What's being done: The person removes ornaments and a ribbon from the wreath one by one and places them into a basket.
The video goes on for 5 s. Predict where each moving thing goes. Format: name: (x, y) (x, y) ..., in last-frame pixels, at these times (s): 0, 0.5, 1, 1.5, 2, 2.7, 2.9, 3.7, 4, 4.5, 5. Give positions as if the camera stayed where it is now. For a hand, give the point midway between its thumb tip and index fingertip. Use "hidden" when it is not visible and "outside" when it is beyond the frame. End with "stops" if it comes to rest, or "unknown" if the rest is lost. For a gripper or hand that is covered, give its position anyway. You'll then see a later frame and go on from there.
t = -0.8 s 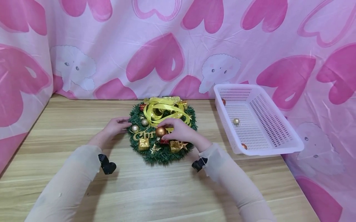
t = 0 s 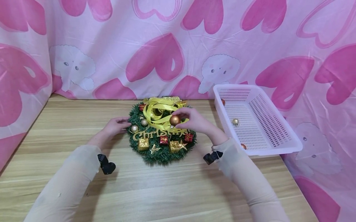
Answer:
copper ball ornament: (175, 120) (186, 111) (198, 103) (214, 97) (231, 94) (246, 99) (247, 102) (245, 110) hidden hidden hidden
right hand: (174, 122) (186, 112) (198, 104) (214, 97) (229, 94) (247, 99) (247, 102) (246, 111) (246, 112) (239, 104) (216, 95)

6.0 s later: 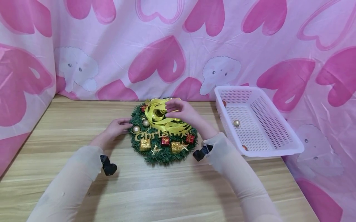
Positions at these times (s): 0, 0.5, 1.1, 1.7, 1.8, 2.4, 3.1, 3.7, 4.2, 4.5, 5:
small gold ball ornament: (136, 129) (136, 129) (136, 129) (136, 129) (136, 129) (134, 131) (136, 128) (143, 119) (151, 112) (163, 108) (183, 103)
right hand: (165, 110) (150, 113) (137, 121) (132, 128) (132, 129) (132, 130) (134, 129) (140, 121) (150, 114) (162, 109) (182, 103)

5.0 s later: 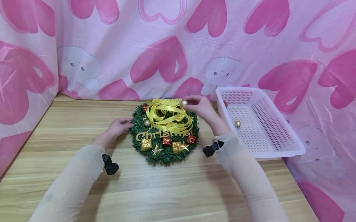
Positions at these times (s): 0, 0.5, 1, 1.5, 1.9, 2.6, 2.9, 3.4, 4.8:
small gold ball ornament: (184, 103) (204, 100) (220, 98) (233, 100) (239, 106) (234, 114) stops
right hand: (184, 103) (205, 99) (221, 97) (234, 100) (239, 105) (243, 102) (229, 95) (194, 95) (146, 114)

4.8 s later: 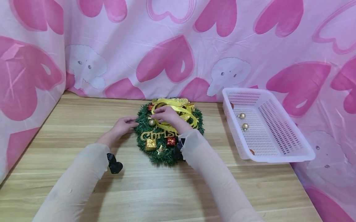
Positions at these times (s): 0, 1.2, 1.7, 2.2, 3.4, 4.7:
small gold ball ornament: (152, 123) (151, 123) (151, 122) (151, 116) (156, 108) (179, 100)
right hand: (152, 114) (149, 124) (149, 124) (149, 117) (153, 109) (177, 100)

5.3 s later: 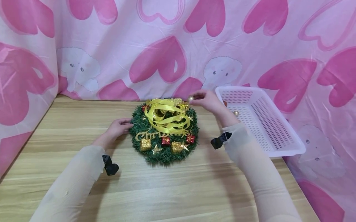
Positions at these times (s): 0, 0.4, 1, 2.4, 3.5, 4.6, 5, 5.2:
small gold ball ornament: (191, 99) (208, 97) (231, 98) hidden hidden hidden hidden hidden
right hand: (190, 99) (207, 98) (231, 98) (245, 109) (183, 109) (165, 126) (166, 129) (167, 131)

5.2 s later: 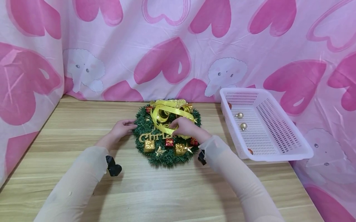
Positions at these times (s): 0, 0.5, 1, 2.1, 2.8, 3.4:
yellow satin ribbon: (170, 116) (169, 116) (170, 114) (175, 110) (188, 98) (201, 93)
right hand: (171, 132) (171, 131) (171, 124) (176, 104) (189, 91) (204, 83)

